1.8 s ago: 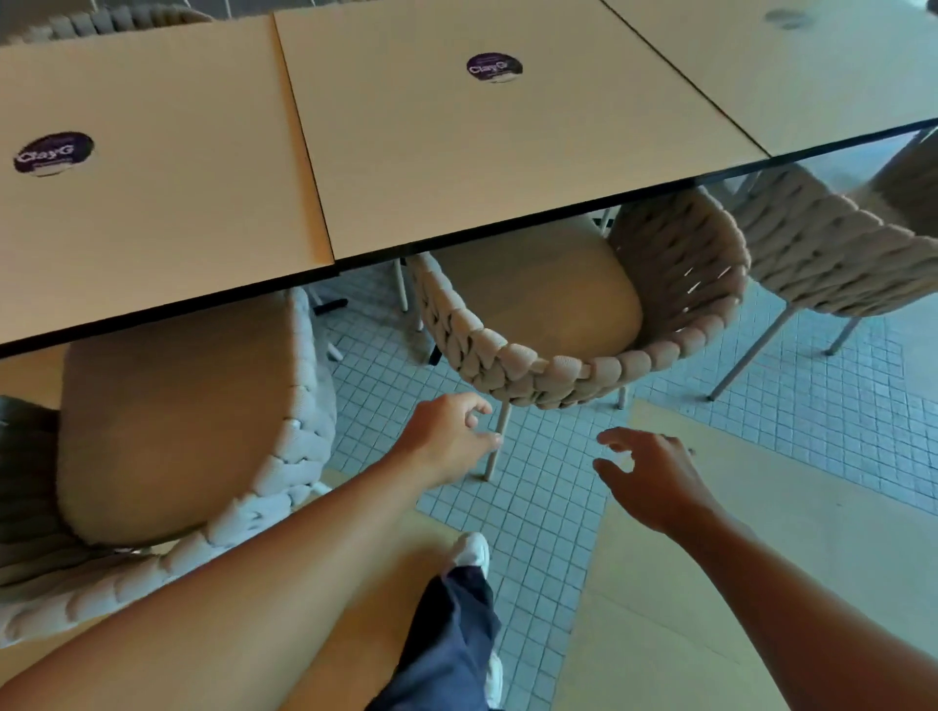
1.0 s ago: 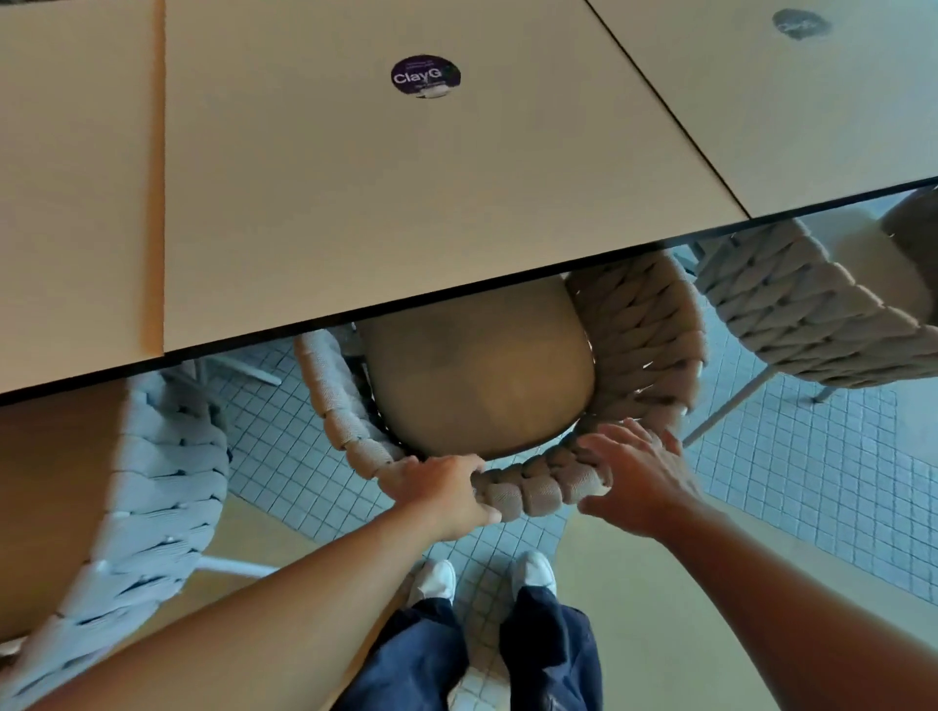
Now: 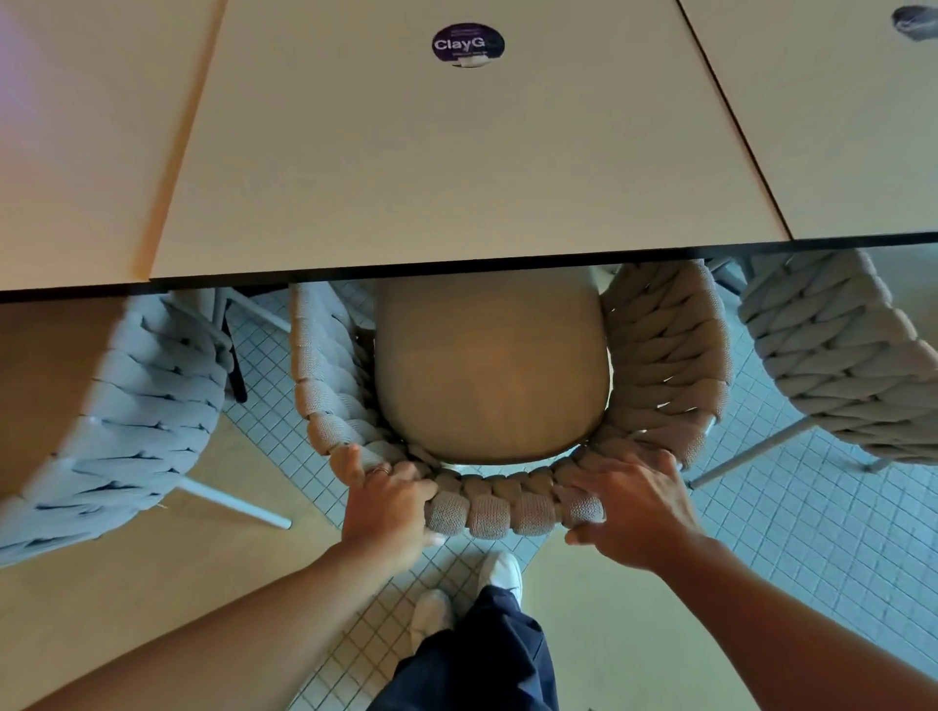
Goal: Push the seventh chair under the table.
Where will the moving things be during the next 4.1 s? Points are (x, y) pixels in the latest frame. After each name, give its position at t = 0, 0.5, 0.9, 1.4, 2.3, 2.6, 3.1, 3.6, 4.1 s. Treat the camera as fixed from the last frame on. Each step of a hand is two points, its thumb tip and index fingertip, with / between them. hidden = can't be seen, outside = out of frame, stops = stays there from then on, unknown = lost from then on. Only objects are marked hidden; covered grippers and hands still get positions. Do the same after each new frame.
grey woven armchair: (501, 384) (504, 385) (499, 389) (498, 390) (481, 386) (475, 386) (477, 384) (466, 378) (465, 377)
left hand: (446, 532)/(434, 490) (450, 534)/(436, 491) (446, 540)/(431, 498) (439, 544)/(429, 501) (407, 535)/(400, 493) (397, 537)/(392, 492) (411, 537)/(397, 486) (432, 546)/(434, 491) (437, 545)/(434, 497)
right hand: (560, 533)/(562, 466) (562, 539)/(563, 471) (558, 545)/(562, 479) (555, 549)/(560, 486) (525, 538)/(528, 479) (514, 545)/(520, 484) (513, 540)/(521, 485) (542, 532)/(539, 479) (544, 532)/(539, 482)

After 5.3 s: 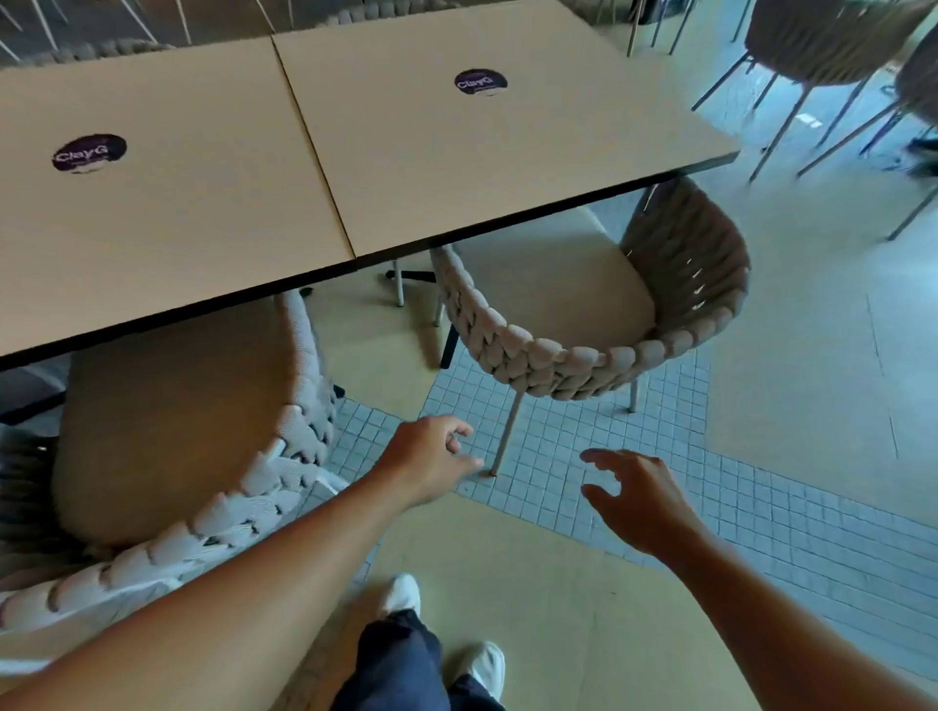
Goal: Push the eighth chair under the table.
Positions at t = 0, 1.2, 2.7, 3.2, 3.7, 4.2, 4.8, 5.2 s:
grey woven armchair: (586, 293) (576, 314) (554, 319) stops
left hand: (485, 458)/(471, 430) (639, 351)/(601, 335) (598, 387)/(562, 372) (600, 386)/(564, 371) (596, 382)/(561, 365) (593, 387)/(558, 372) stops
right hand: (582, 487)/(580, 454) (682, 320)/(660, 317) (656, 363)/(633, 337) (656, 367)/(638, 342) (648, 368)/(632, 343) (649, 382)/(637, 356) (642, 374)/(623, 347) (644, 371)/(623, 343)

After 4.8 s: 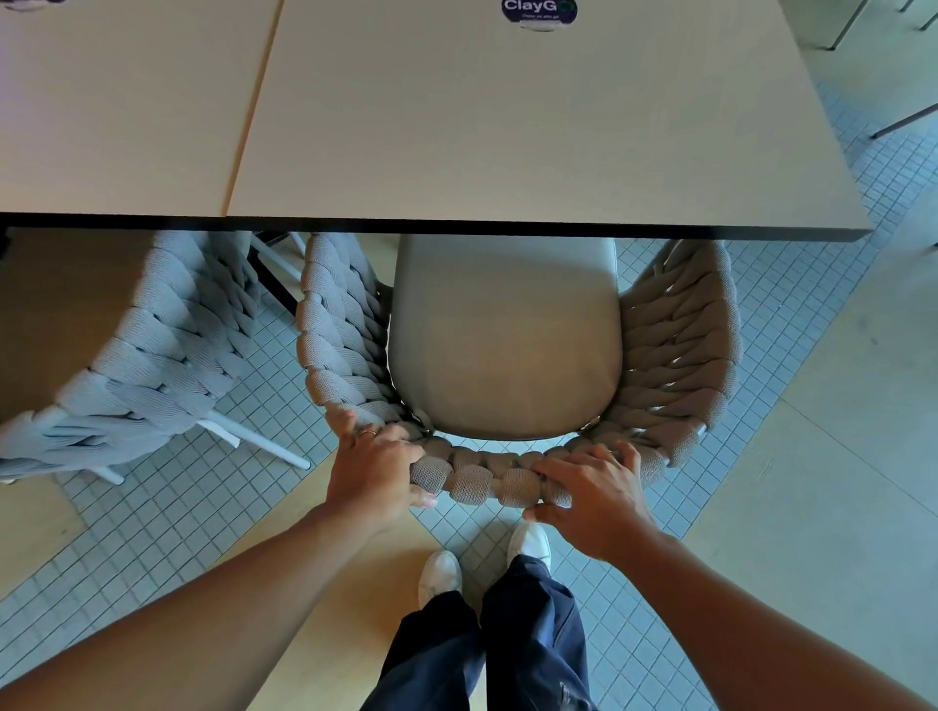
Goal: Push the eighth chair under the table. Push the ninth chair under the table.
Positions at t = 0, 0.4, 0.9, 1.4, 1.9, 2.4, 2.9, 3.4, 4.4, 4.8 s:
left hand: (440, 492)/(424, 450) (442, 500)/(427, 453) (468, 462)/(459, 426) (630, 409)/(612, 383) (881, 338)/(848, 320) outside outside/(915, 21) outside outside outside
right hand: (518, 510)/(528, 454) (519, 509)/(528, 451) (576, 462)/(570, 437) (743, 427)/(736, 401) outside outside outside outside outside outside

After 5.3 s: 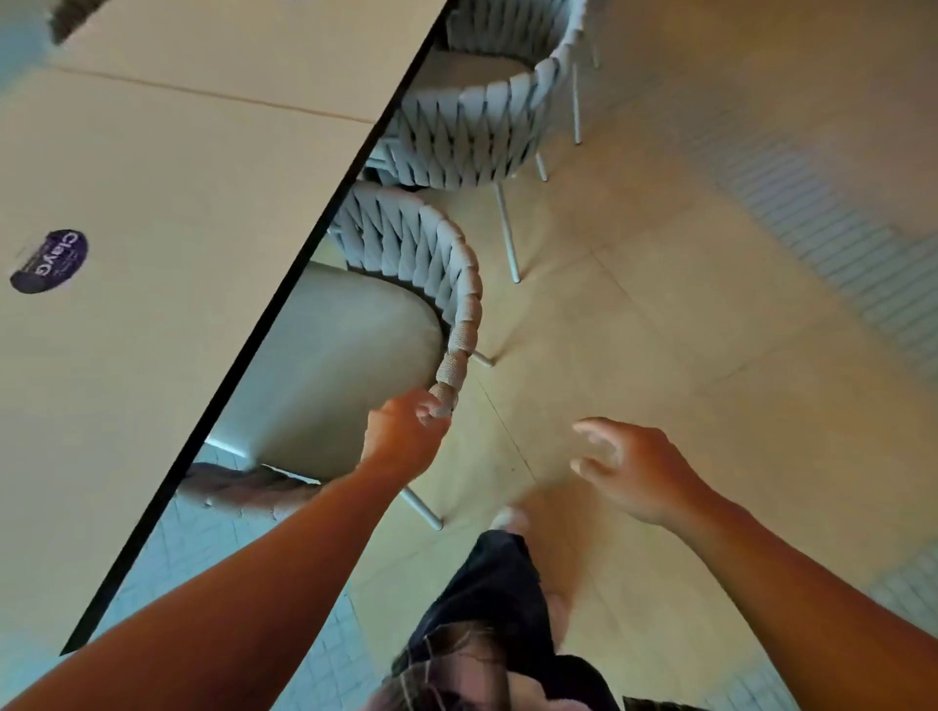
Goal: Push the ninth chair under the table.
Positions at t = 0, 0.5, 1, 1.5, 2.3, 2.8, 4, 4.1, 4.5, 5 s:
grey woven armchair: (344, 359) (344, 349) (351, 345) (367, 354) (364, 375) (358, 390) (355, 409) stops
left hand: (445, 417)/(447, 407) (456, 397)/(440, 394) (445, 383)/(426, 378) (445, 405)/(406, 397) (452, 416)/(415, 422) (443, 439)/(403, 440) (442, 458)/(399, 455) (444, 459)/(401, 454) stops
right hand: (574, 461)/(572, 423) (506, 321)/(493, 302) (466, 321)/(445, 317) (471, 347)/(442, 333) (475, 365)/(456, 350) (469, 388)/(451, 368) (469, 401)/(448, 381) stops

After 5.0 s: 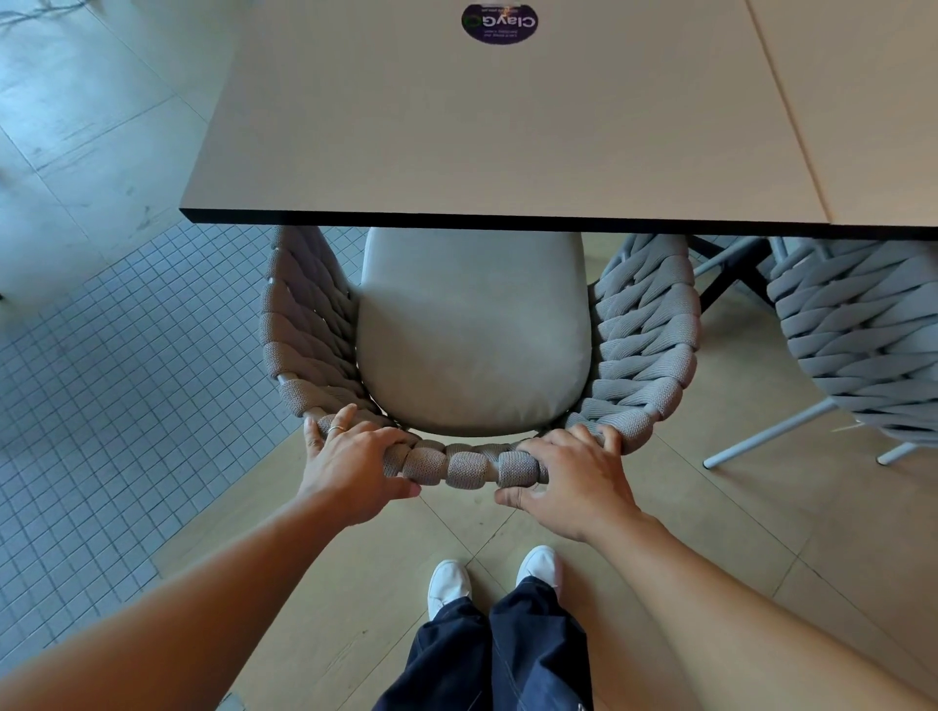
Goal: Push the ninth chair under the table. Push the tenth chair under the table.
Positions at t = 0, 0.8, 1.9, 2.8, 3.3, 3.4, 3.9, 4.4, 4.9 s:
grey woven armchair: (863, 334) (863, 334) (863, 334) outside outside outside (934, 358) (905, 359) (893, 359)
left hand: (425, 475)/(414, 425) (548, 474)/(537, 450) outside outside outside outside outside outside outside
right hand: (490, 488)/(514, 445) (680, 523)/(674, 492) outside outside outside outside outside outside outside

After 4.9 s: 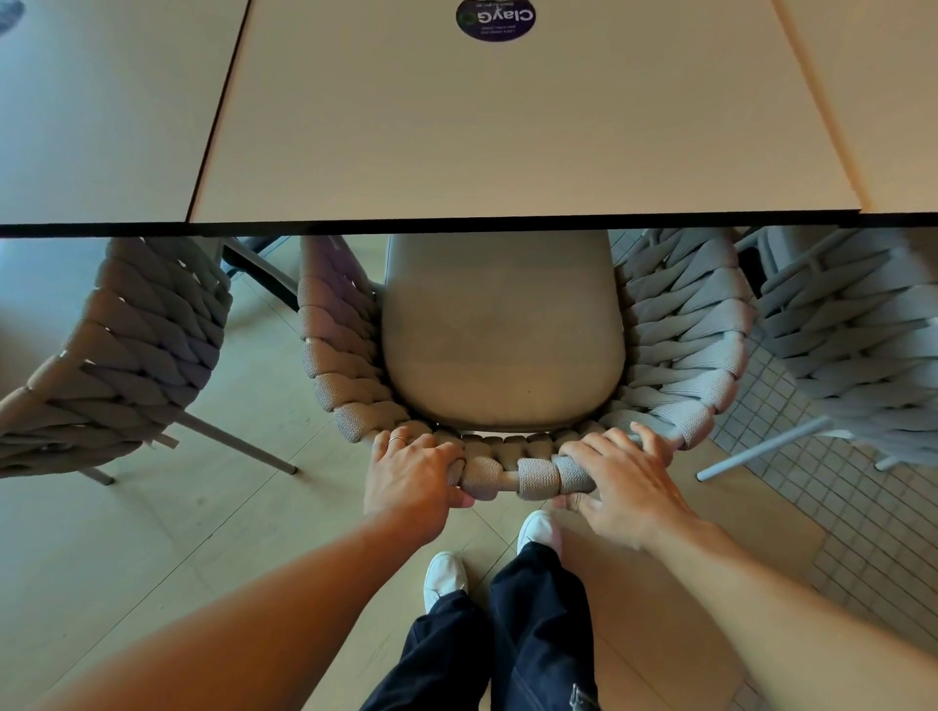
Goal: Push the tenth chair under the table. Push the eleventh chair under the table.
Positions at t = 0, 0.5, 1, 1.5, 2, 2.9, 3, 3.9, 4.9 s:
grey woven armchair: (514, 349) (508, 350) (504, 349) (499, 349) (478, 343) stops
grey woven armchair: (857, 344) (857, 344) (857, 344) (857, 344) (857, 344) (857, 344) (857, 344) outside outside
left hand: (482, 490)/(464, 444) (478, 497)/(462, 445) (461, 493)/(452, 439) (455, 489)/(450, 443) (518, 458)/(504, 433) outside outside outside outside
right hand: (548, 498)/(560, 454) (549, 505)/(557, 461) (533, 504)/(545, 458) (540, 498)/(544, 457) (635, 475)/(628, 468) outside outside outside outside

